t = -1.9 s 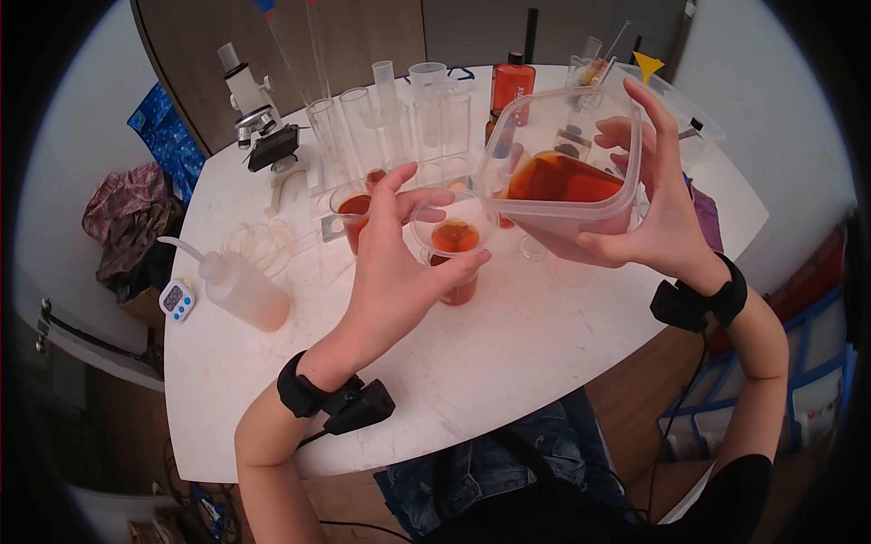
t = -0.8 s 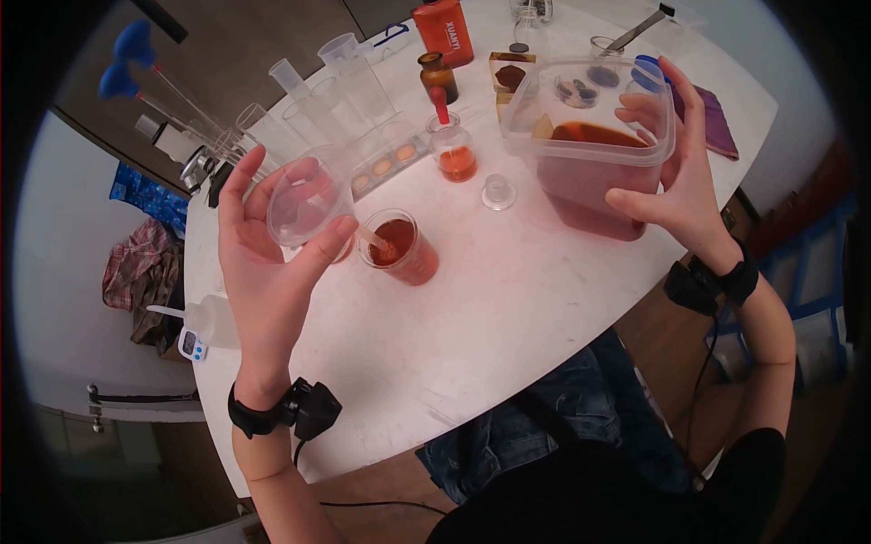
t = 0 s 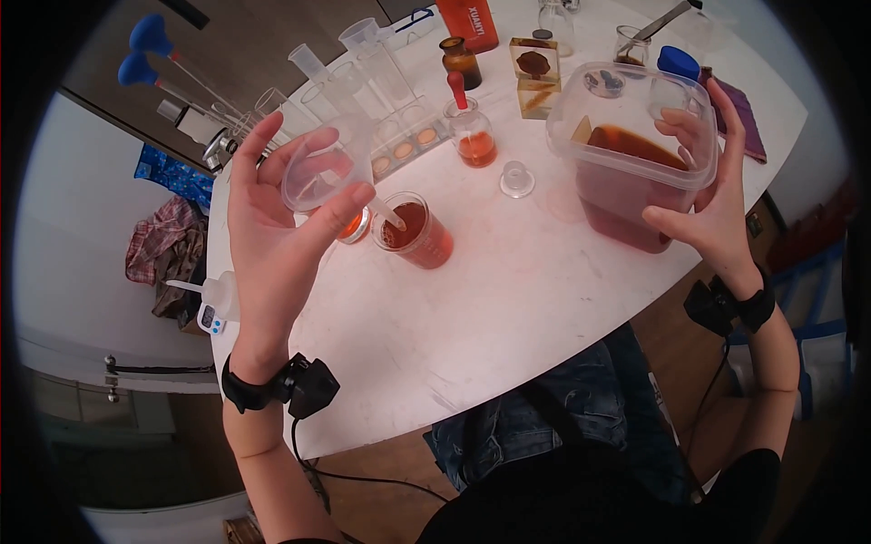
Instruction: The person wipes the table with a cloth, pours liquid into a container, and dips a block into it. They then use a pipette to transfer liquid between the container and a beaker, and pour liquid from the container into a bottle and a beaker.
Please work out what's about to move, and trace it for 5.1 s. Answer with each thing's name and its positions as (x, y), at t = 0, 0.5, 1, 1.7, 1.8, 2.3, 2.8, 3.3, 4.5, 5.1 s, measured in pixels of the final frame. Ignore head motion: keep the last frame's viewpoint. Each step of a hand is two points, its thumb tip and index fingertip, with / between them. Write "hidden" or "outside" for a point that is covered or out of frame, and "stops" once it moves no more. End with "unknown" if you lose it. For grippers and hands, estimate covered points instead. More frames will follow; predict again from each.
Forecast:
clear square plastic container: (631, 154) (625, 151) (619, 148) (624, 149) (624, 149) (625, 148) (640, 140) (629, 133) (619, 121) (613, 128)
clear plastic funnel: (331, 169) (337, 177) (253, 171) (296, 189) stops
clear glass bottle: (555, 27) (555, 27) (555, 27) (555, 27) (555, 27) (555, 27) (555, 27) (555, 27) outside (316, 308)
glass stirring rod: outside outside outside outside outside outside outside outside outside (231, 293)
left hand: (365, 191)/(285, 117) (366, 196)/(294, 132) (238, 176)/(207, 151) (316, 185)/(269, 164) (320, 187)/(271, 164) (325, 201)/(266, 170) (307, 190)/(229, 126) outside outside (302, 320)/(267, 308)
right hand: (648, 208)/(706, 83) (639, 210)/(702, 86) (630, 209)/(696, 82) (633, 211)/(696, 85) (633, 211)/(695, 86) (634, 211)/(699, 85) (651, 215)/(704, 80) (657, 224)/(693, 82) (635, 202)/(685, 74) (740, 156)/(776, 89)

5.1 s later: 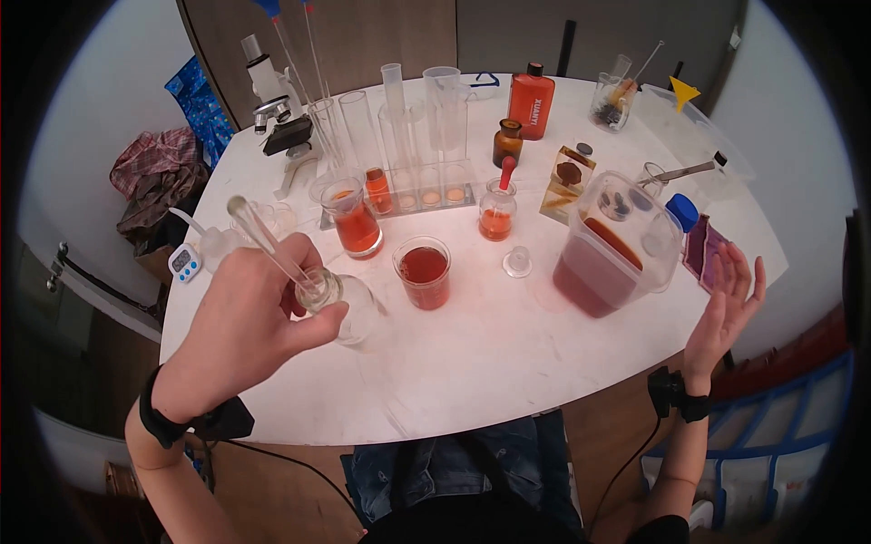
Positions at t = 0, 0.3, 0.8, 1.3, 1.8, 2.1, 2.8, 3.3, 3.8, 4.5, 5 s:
clear square plastic container: (616, 246) (616, 246) (616, 246) (616, 246) (616, 246) (616, 246) (616, 246) (616, 246) (612, 238) (626, 233) (634, 236)
clear glass bottle: (340, 303) (365, 328) (379, 328) (384, 331) (393, 329) (395, 331) (390, 332) (411, 337) (497, 298) (526, 276) (538, 274)
glass stirring rod: (283, 256) (368, 310) (354, 307) (469, 251) (478, 34) (470, 48) (460, 121) stops
left hand: (333, 309)/(304, 285) (369, 339)/(342, 312) (387, 345)/(364, 310) (390, 346)/(361, 306) (397, 353)/(368, 312) (396, 353)/(368, 311) (398, 357)/(374, 312) (429, 359)/(405, 310) (509, 325)/(482, 284) (536, 300)/(505, 258) (543, 298)/(509, 265)
right hand: (703, 295)/(753, 251) (583, 369)/(613, 270) (356, 379)/(339, 286) (610, 117)/(561, 214) outside/(517, 2) outside/(493, 16) (486, 50)/(501, 43) (642, 322)/(701, 226) (603, 285)/(674, 203) (620, 307)/(704, 182) (633, 309)/(701, 185)

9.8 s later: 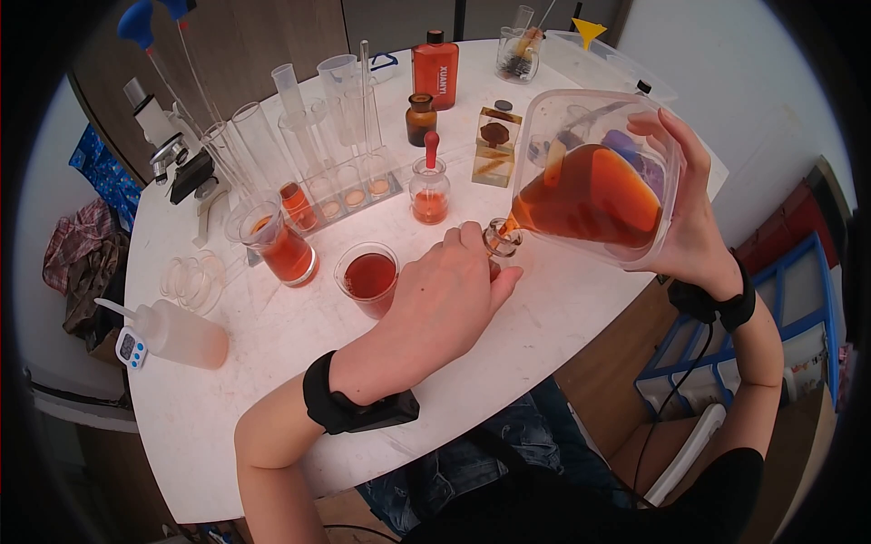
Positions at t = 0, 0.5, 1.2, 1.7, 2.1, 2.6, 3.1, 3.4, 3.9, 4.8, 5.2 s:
clear square plastic container: (597, 177) (599, 176) (602, 173) (604, 171) (606, 168) (609, 163) (597, 174) (594, 177) (601, 179) (574, 165) (574, 165)
clear glass bottle: (501, 246) (500, 247) (501, 248) (500, 248) (500, 248) (500, 249) (499, 249) (491, 253) (441, 314) (405, 343) (404, 345)
purple cloth: hidden hidden hidden hidden hidden hidden hidden hidden (682, 196) (682, 196) (648, 179)

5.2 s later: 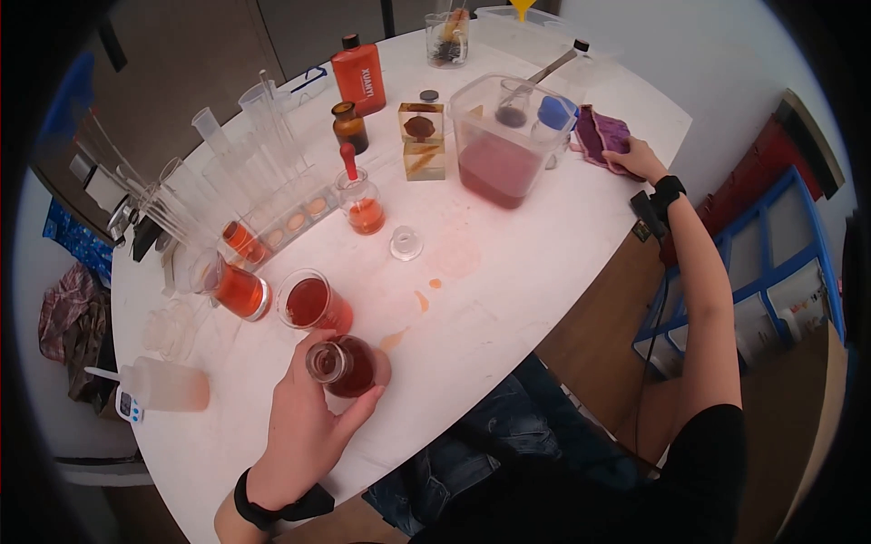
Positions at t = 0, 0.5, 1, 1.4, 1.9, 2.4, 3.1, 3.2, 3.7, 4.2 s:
clear glass bottle: (347, 366) (322, 366) (308, 368) (306, 367) (298, 363) (290, 363) (361, 347) (372, 348) (368, 361) (358, 371)
purple cloth: (603, 140) (594, 238) (455, 235) (462, 227) (472, 284) (403, 333) (451, 360) (452, 356) (445, 360) (438, 362)
left hand: (378, 394)/(333, 332) (357, 393)/(311, 336) (345, 398)/(297, 339) (341, 396)/(298, 335) (331, 394)/(291, 331) (324, 389)/(284, 336) (392, 377)/(349, 317) (400, 377)/(360, 316) (390, 390)/(358, 329) (387, 399)/(355, 344)
right hand: (606, 154)/(624, 142) (625, 241)/(628, 242) (478, 247)/(463, 208) (466, 220)/(457, 214) (497, 297)/(464, 272) (422, 375)/(390, 345) (457, 371)/(433, 341) (456, 368)/(431, 339) (456, 381)/(436, 334) (460, 386)/(434, 333)

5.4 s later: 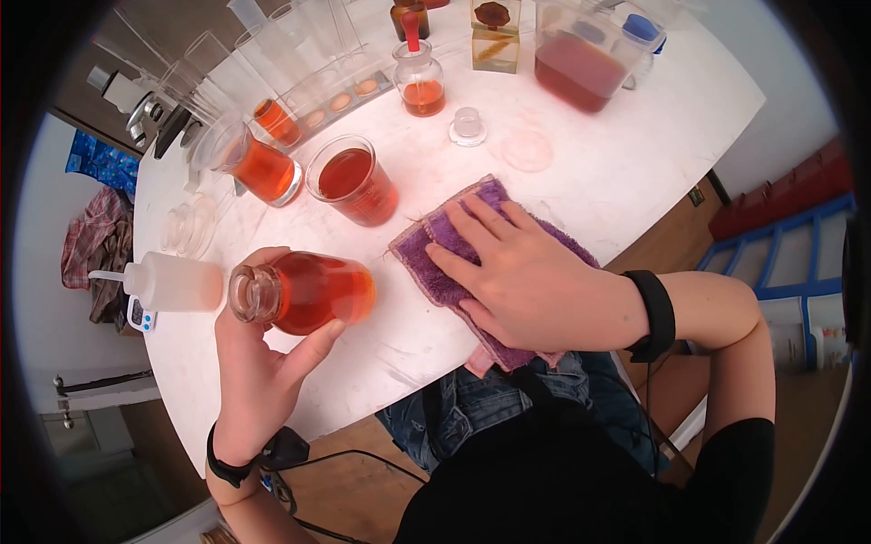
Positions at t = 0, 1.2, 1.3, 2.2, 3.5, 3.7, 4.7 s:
clear glass bottle: (303, 292) (310, 281) (307, 282) (281, 280) (284, 291) stops
purple cloth: (483, 272) (733, 114) (712, 113) (760, 130) (551, 161) (548, 207) (439, 265)
left hand: (340, 323)/(291, 254) (340, 316)/(293, 246) (337, 314)/(288, 247) (314, 311)/(268, 243) (317, 326)/(274, 252) (307, 326)/(264, 252) (305, 329)/(263, 254)
right hand: (472, 303)/(443, 241) (732, 94)/(737, 69) (707, 96)/(724, 76) (800, 137)/(788, 116) (570, 189)/(540, 163) (569, 242)/(530, 218) (459, 303)/(435, 291)

